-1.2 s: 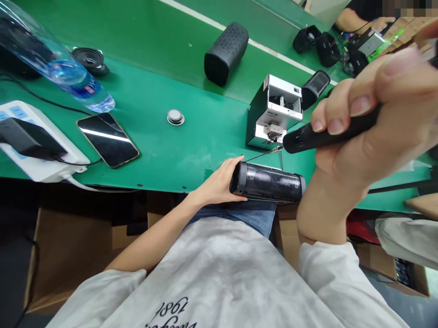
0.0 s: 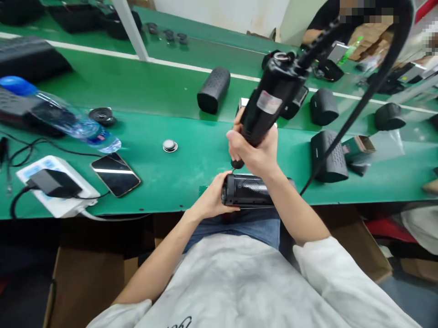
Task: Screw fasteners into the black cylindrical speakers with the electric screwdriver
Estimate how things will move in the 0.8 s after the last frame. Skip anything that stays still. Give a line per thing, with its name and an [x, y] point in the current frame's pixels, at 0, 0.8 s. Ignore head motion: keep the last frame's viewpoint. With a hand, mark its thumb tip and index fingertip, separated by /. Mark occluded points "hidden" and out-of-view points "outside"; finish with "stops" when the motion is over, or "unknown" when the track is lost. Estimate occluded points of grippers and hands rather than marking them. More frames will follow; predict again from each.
black electric screwdriver: [266, 102] [337, 66]
right hand: [222, 129]/[236, 123] [309, 55]/[314, 72]

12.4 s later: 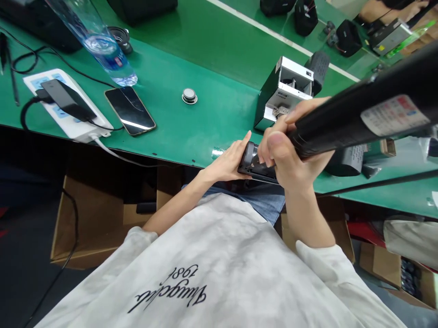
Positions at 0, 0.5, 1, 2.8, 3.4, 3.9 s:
black cylindrical speaker: [264, 168] [275, 165] [274, 165] [267, 167] [261, 167] [274, 165]
black electric screwdriver: hidden [417, 166] [437, 85] [324, 132] [347, 129] outside

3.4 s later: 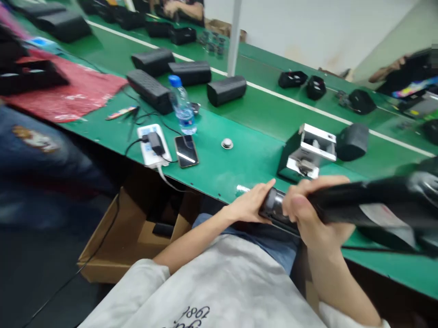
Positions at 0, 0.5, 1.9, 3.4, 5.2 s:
black cylindrical speaker: [282, 212] [296, 214] [295, 217] [297, 214] [305, 221]
black electric screwdriver: [356, 202] outside [416, 236] outside hidden
right hand: [292, 198]/[309, 190] [385, 127]/[402, 122] [357, 216]/[391, 217] [400, 103]/[399, 114] unknown

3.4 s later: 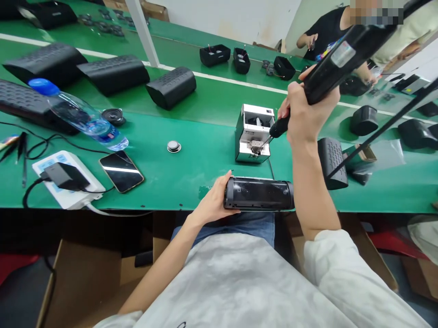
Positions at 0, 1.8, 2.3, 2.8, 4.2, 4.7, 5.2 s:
black electric screwdriver: [330, 73] hidden hidden [328, 79] hidden hidden [365, 80]

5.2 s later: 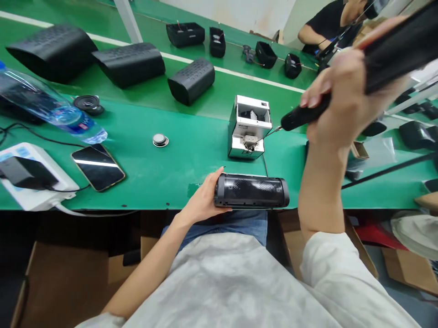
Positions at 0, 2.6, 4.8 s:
black electric screwdriver: [376, 66] [345, 67] [377, 196]
right hand: [350, 50]/[364, 43] [326, 53]/[339, 58] [335, 199]/[337, 194]

